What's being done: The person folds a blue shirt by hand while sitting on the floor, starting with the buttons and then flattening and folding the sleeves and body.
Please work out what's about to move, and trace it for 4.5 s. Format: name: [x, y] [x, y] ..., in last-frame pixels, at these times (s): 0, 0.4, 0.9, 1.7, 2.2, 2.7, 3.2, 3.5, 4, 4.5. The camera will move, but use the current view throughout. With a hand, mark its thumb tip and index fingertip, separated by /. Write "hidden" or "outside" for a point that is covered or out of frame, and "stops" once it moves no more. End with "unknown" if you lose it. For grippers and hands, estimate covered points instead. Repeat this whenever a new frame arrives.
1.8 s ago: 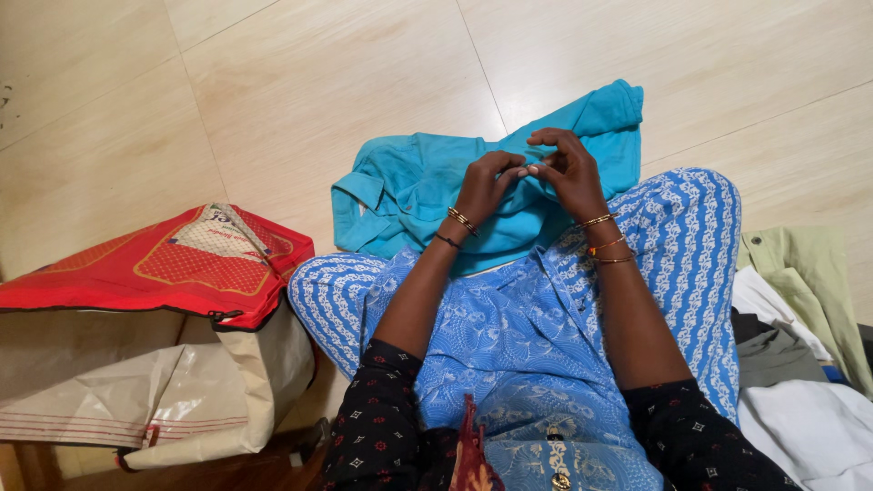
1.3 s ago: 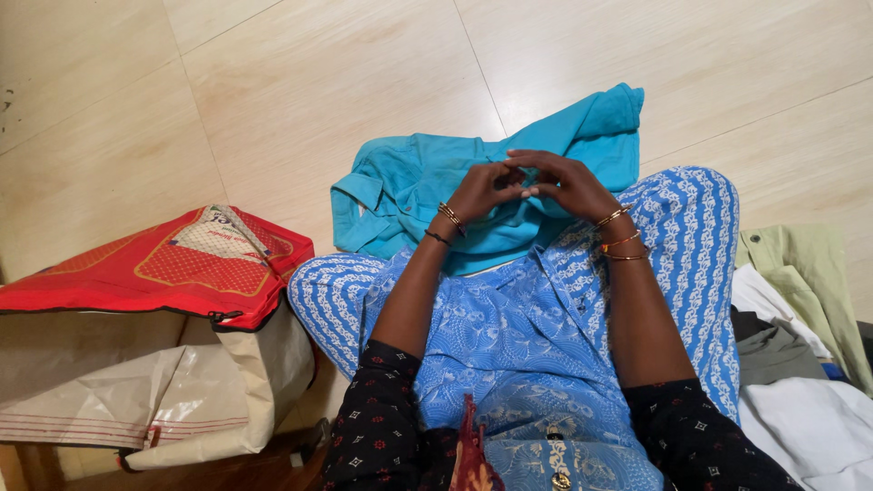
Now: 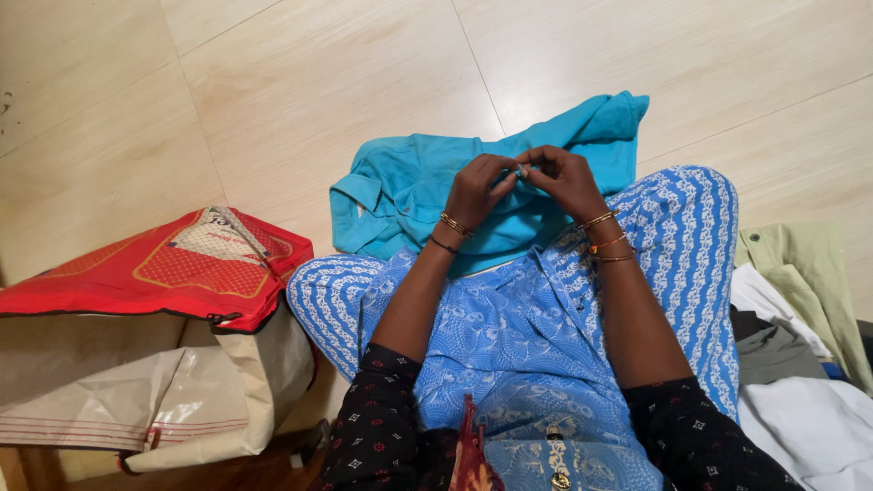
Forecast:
turquoise blue button-up shirt: [514, 195] [508, 205] [519, 208] [513, 200] [508, 208] [498, 199] [521, 166] [527, 156] [520, 136] [521, 134]
left hand: [514, 177]/[512, 168] [515, 184]/[510, 175] [519, 189]/[516, 177] [511, 171]/[509, 156] [516, 180]/[508, 173] [489, 168]/[485, 161] [458, 171]/[455, 170] [479, 242]/[461, 226] [450, 197]/[463, 174] [422, 159]/[419, 150]
right hand: [524, 171]/[521, 158] [520, 180]/[521, 171] [523, 173]/[525, 170] [527, 179]/[525, 171] [517, 197]/[520, 168] [522, 199]/[509, 180] [646, 107]/[666, 75] [570, 180]/[574, 151] [553, 182]/[554, 177] [508, 275]/[487, 244]

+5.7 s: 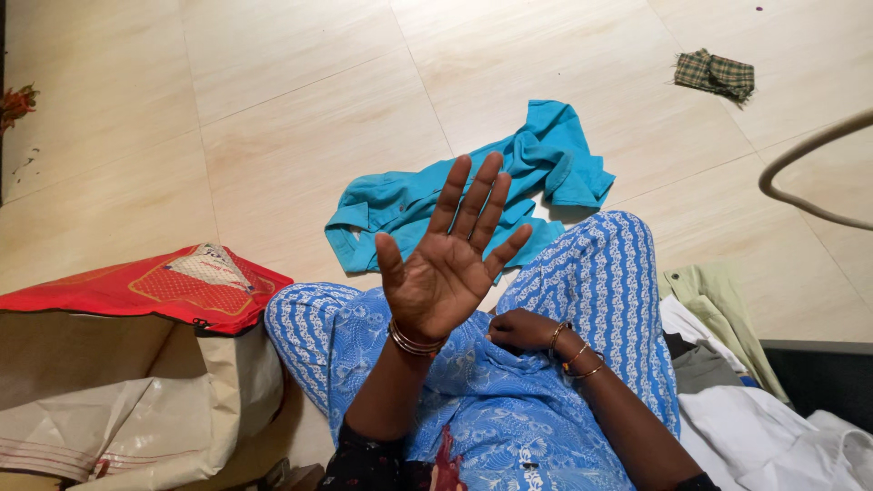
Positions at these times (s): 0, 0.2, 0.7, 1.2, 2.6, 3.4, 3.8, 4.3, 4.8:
left hand: [375, 233]/[463, 163] [417, 237]/[465, 209] [390, 253]/[435, 224] [377, 265]/[406, 234] [509, 311]/[505, 305] [508, 305]/[503, 304] [599, 450]/[624, 467] [424, 224]/[455, 186] [482, 300]/[478, 253]
right hand: [488, 338]/[500, 343] [487, 337]/[498, 339] [770, 299]/[695, 189] [744, 234]/[691, 147] [478, 278]/[483, 267] [476, 278]/[479, 268] [501, 260]/[490, 267] [516, 244]/[500, 250] [488, 301]/[486, 255]

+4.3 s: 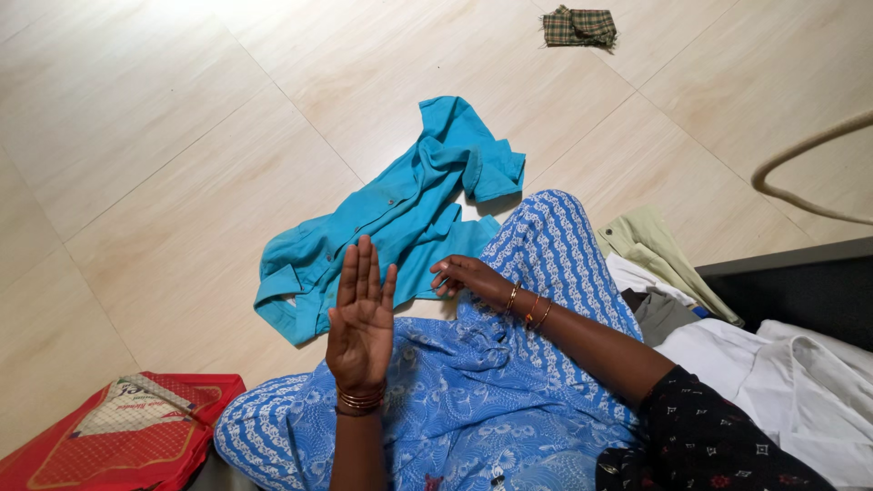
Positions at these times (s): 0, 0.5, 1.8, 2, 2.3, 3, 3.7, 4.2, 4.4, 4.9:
turquoise blue button-up shirt: [396, 218] [396, 218] [363, 256] [369, 244] [371, 241] [314, 218] [384, 215] [383, 217] [388, 214] [372, 220]
left hand: [326, 307]/[350, 246] [435, 324]/[414, 279] [202, 324]/[208, 308] [246, 304]/[232, 302] [234, 300]/[237, 294] outside [381, 285]/[373, 251] [364, 274]/[350, 253] [384, 271]/[380, 248] [180, 276]/[177, 268]
right hand: [444, 263]/[432, 272] [441, 323]/[422, 278] [453, 216]/[452, 168] [461, 208]/[462, 186] [475, 165]/[470, 162] [510, 81]/[516, 92] [462, 168]/[472, 162] [457, 171]/[466, 165] [458, 172]/[466, 167] [476, 158]/[478, 154]

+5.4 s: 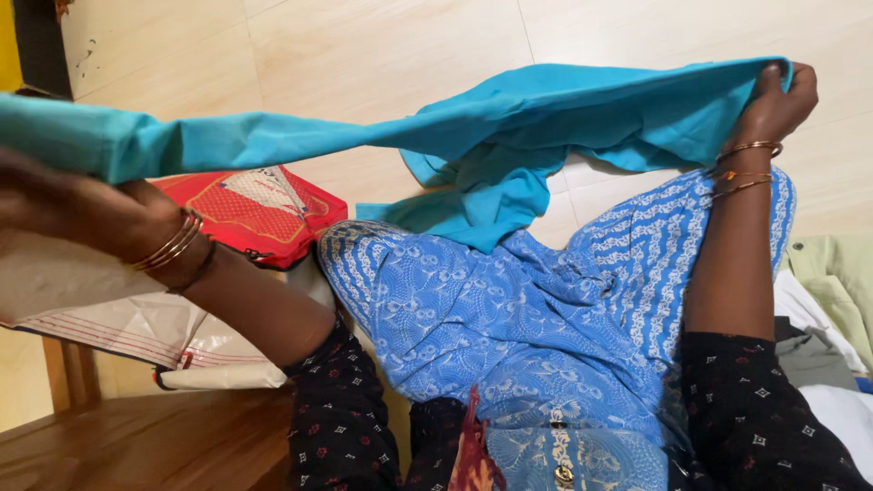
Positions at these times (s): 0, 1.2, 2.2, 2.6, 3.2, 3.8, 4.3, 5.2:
turquoise blue button-up shirt: [525, 120] [536, 129] [546, 94] [544, 82] [545, 76] [542, 76] [551, 61] [538, 101]
left hand: [25, 151]/[12, 114] [419, 157]/[439, 131] [258, 0]/[264, 32] [406, 21]/outside [405, 124]/[400, 120] [490, 210]/[508, 172] [338, 138]/[352, 99] [503, 168]/[491, 111]
right hand: [771, 69]/[775, 74] [679, 123]/[690, 91] [713, 3]/outside [666, 39]/[694, 3] [658, 72]/[640, 66] [667, 137]/[671, 93] [745, 72]/[744, 65] [555, 116]/[559, 85]

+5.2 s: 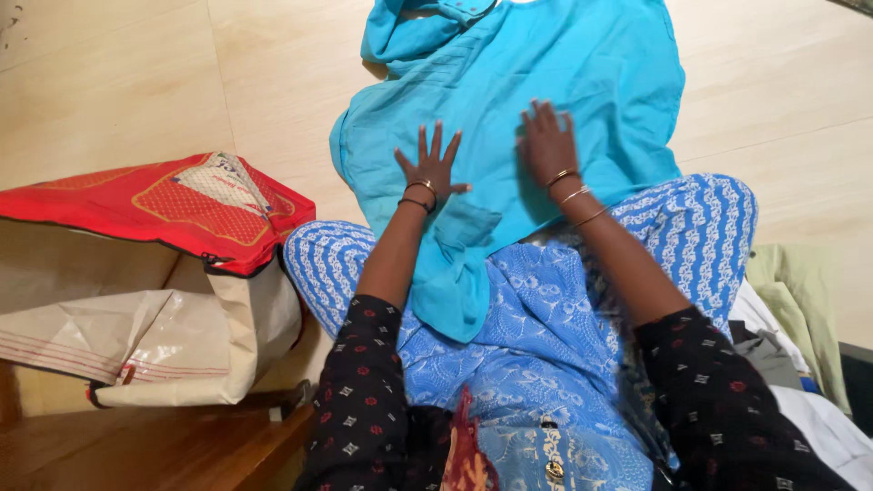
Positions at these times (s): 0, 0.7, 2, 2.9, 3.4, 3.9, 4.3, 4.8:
turquoise blue button-up shirt: [505, 125] [528, 126] [519, 106] [542, 100] [514, 111] [528, 109] [506, 118] [519, 100]
left hand: [470, 190]/[458, 133] [463, 158]/[436, 126] [393, 106]/[364, 99] [393, 110]/[362, 96] [403, 113]/[389, 85] [412, 101]/[398, 71] [418, 61]/[401, 34] [416, 46]/[399, 13]
right hand: [520, 141]/[524, 111] [644, 73]/[683, 51] [546, 80]/[557, 49] [462, 2]/outside [478, 66]/[471, 34] [552, 37]/[567, 0] [496, 76]/[495, 42] [542, 0]/outside

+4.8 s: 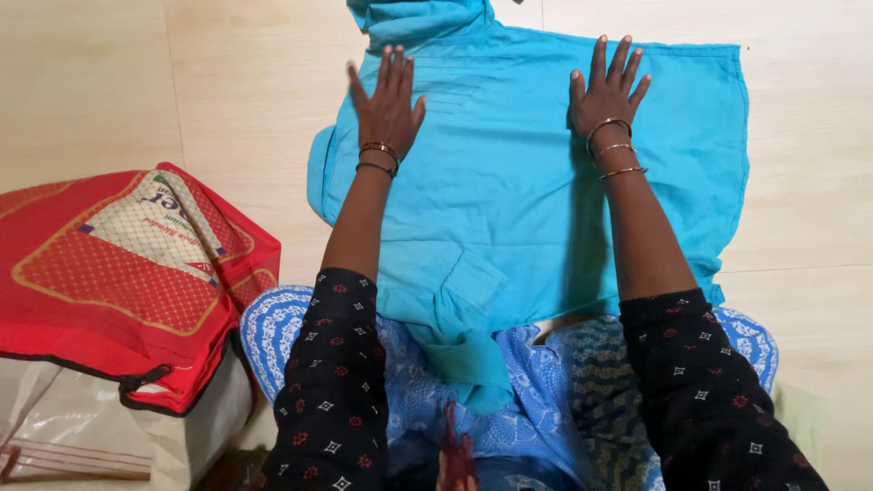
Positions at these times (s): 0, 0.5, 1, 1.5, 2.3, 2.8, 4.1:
turquoise blue button-up shirt: [529, 177] [522, 181] [526, 175] [528, 181] [519, 190] [532, 218] [522, 233]
left hand: [424, 91]/[411, 50] [434, 64]/[435, 31] [439, 62]/[439, 31] [438, 74]/[434, 35] [469, 278]/[431, 271] [416, 249]/[413, 234] [434, 283]/[427, 266]
right hand: [575, 76]/[604, 39] [565, 59]/[585, 20] [535, 140]/[544, 98] [689, 170]/[730, 145] [598, 251]/[621, 219] [510, 322]/[510, 269] [819, 305]/[837, 276]

